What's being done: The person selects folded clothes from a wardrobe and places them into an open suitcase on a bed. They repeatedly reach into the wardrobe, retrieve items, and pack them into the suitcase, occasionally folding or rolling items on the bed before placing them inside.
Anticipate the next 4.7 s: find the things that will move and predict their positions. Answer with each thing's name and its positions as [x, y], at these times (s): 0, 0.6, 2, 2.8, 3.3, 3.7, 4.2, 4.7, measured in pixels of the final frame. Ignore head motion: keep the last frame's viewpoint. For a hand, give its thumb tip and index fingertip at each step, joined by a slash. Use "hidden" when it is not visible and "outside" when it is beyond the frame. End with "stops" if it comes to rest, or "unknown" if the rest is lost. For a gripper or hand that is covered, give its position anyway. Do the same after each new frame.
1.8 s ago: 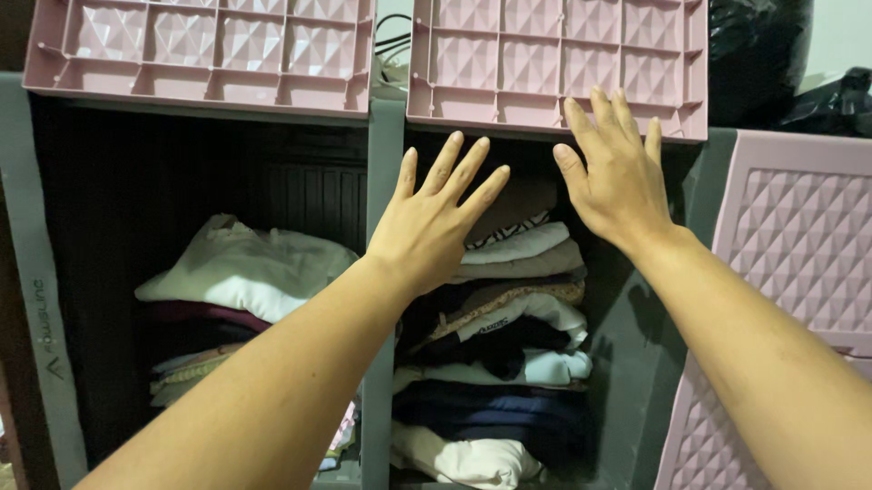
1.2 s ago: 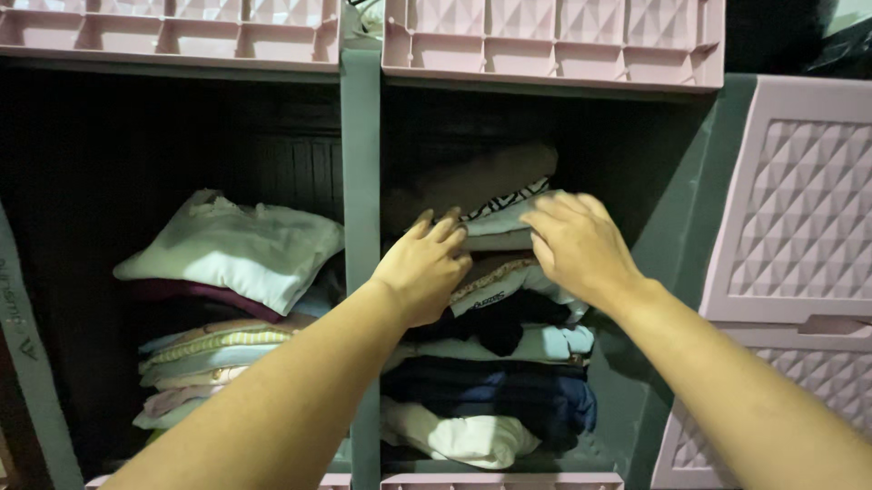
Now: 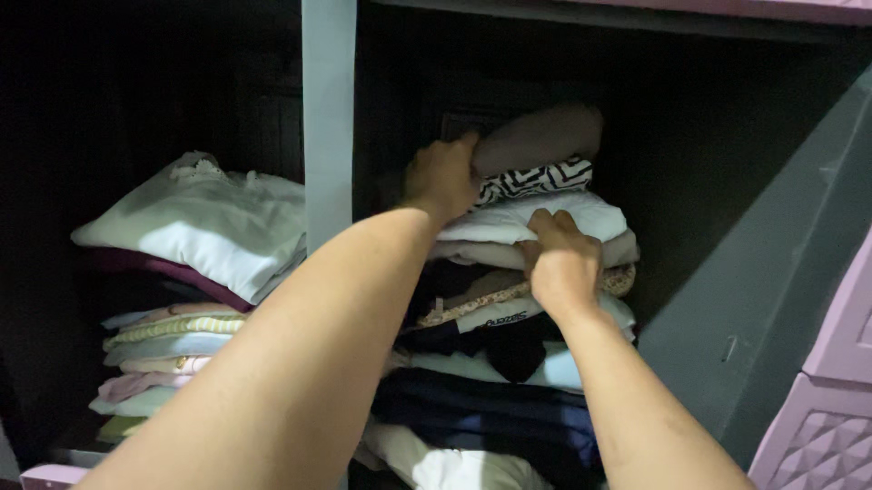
white and beige folded clothes: [525, 229] [520, 233] [536, 236] [542, 244] [541, 271] [524, 286] [655, 373] outside
brown and zigzag-patterned folded clothes: [525, 157] [524, 167] [527, 171] [540, 172] [539, 176] [557, 184] [567, 218] [516, 241]
left hand: [470, 179]/[474, 149] [464, 190]/[478, 154] [471, 189]/[493, 153] [473, 181]/[509, 140] [480, 187]/[506, 155] [493, 186]/[524, 162] [500, 229]/[533, 181] outside
right hand: [525, 243]/[531, 227] [551, 229]/[549, 215] [528, 266]/[537, 215] [587, 254]/[578, 244] [565, 281]/[557, 265] [598, 294]/[576, 251] [759, 399]/[751, 369] outside

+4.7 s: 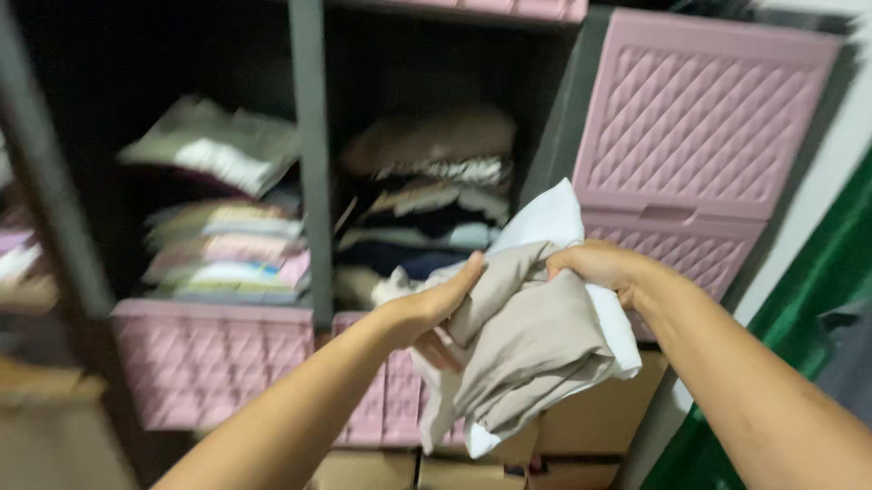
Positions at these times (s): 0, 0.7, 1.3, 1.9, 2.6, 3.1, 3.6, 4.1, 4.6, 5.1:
white and beige folded clothes: [529, 327] outside hidden hidden hidden hidden hidden hidden hidden hidden
left hand: [475, 262]/[476, 294] outside unknown
right hand: [550, 276]/[545, 279] outside unknown

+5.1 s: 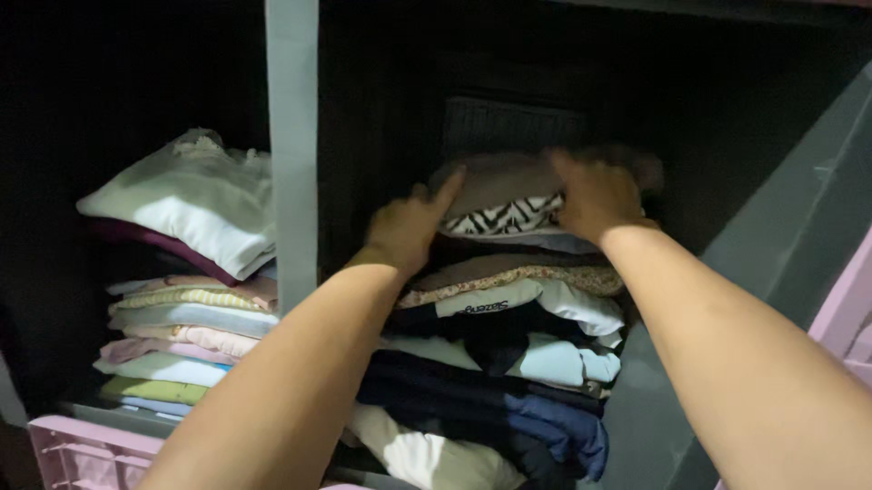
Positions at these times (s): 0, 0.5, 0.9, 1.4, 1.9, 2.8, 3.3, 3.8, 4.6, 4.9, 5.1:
pale pink and lavender folded clothes: [525, 240] [525, 240] [525, 240] [525, 240] [525, 240] [505, 232] [543, 238] [523, 268] [496, 290] [512, 339] outside
brown and zigzag-patterned folded clothes: [515, 193] [508, 181] [509, 148] [499, 179] [495, 181] [498, 176] [517, 140] [493, 182] [519, 213] stops
left hand: [416, 238]/[453, 172] [492, 254]/[506, 236] [480, 229]/[507, 202] [468, 257]/[471, 244] [471, 272]/[469, 262] [512, 228]/[517, 221] [444, 216]/[483, 208] [451, 265]/[491, 234] [428, 308]/[451, 279] [453, 322]/[478, 286] [405, 436]/[437, 365]
right hand: [572, 207]/[550, 155] [537, 225]/[543, 138] [540, 182]/[575, 153] [521, 233]/[555, 166] [528, 222]/[551, 172] [556, 207]/[557, 160] [596, 142]/[594, 93] [552, 193]/[548, 148] [455, 348]/[466, 236] [530, 340]/[523, 301] [564, 461]/[532, 403]

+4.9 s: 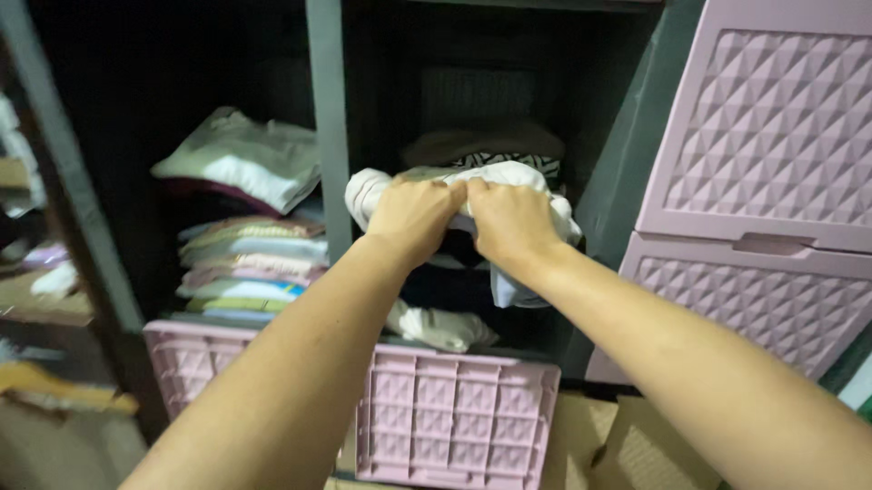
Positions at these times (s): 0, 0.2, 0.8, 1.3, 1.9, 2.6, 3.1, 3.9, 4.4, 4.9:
pale pink and lavender folded clothes: [470, 204] [472, 306] outside hidden hidden hidden hidden hidden hidden hidden
dark navy garment: [489, 182] [489, 182] [489, 182] [489, 182] [489, 182] [489, 182] [489, 182] [481, 255] [489, 255] [492, 253]
left hand: [439, 219]/[453, 193] [414, 273]/[429, 230] outside unknown
right hand: [488, 223]/[482, 199] [504, 271]/[485, 243] outside unknown

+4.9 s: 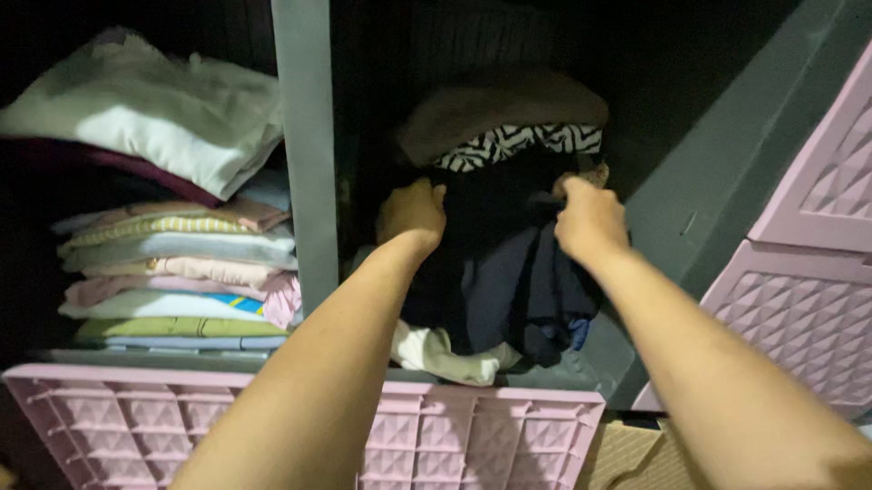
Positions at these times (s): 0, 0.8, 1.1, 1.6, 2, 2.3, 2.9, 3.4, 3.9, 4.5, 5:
dark navy garment: [501, 252] [501, 261] [493, 257] [495, 259] [549, 250] [517, 282] hidden hidden hidden hidden hidden
left hand: [442, 189]/[428, 195] [419, 195]/[391, 169] [409, 198]/[408, 189] [484, 215]/[480, 202] [514, 296]/[528, 187] [489, 318]/[476, 263] unknown
right hand: [567, 215]/[558, 191] [463, 194]/[496, 156] [456, 197]/[480, 137] [501, 198]/[489, 181] [594, 222]/[578, 203] [575, 302]/[563, 238] unknown

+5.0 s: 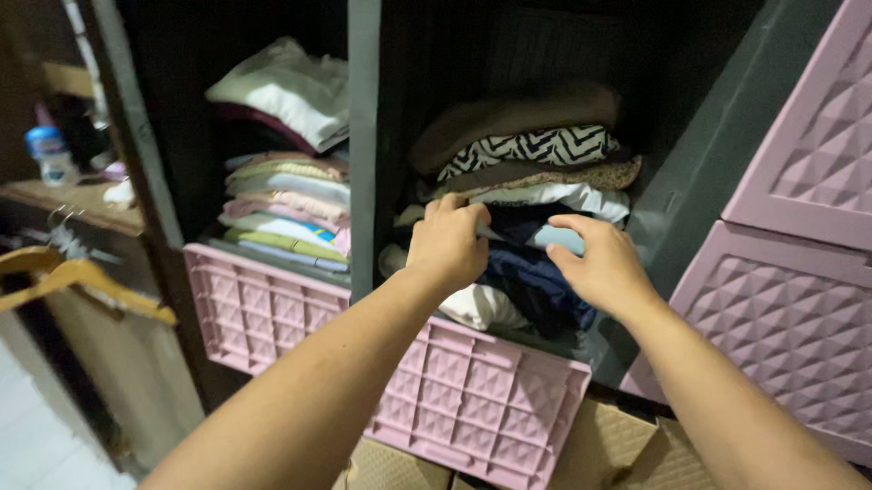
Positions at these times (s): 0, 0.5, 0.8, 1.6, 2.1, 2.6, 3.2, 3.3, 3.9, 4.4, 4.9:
bundle of taupe, floral, white and dark clothes: [538, 191] [538, 191] [546, 180] [553, 181] [538, 174] [548, 168] [499, 200] [494, 215] [496, 240] [472, 234] [476, 256]
brown and zigzag-patterned folded clothes: [525, 132] [531, 116] [536, 115] [544, 110] [551, 103] [548, 88] [554, 117] [550, 129] [561, 198] stops
left hand: [475, 245]/[486, 219] [493, 186]/[508, 143] [509, 164]/[516, 139] [512, 171]/[524, 102] [535, 146]/[528, 102] [506, 86]/[518, 74] [511, 124]/[532, 106] [508, 130]/[529, 113] [430, 200]/[427, 192] [436, 313]/[406, 365] [456, 301]/[408, 347]
right hand: [555, 251]/[558, 223] [544, 221]/[557, 207] [549, 202]/[581, 212] [553, 219]/[546, 192] [546, 184]/[537, 142] [579, 170]/[578, 155] [579, 183]/[573, 146] [568, 211]/[572, 173] [559, 230]/[559, 202] [499, 279]/[534, 256] [493, 283]/[528, 271]

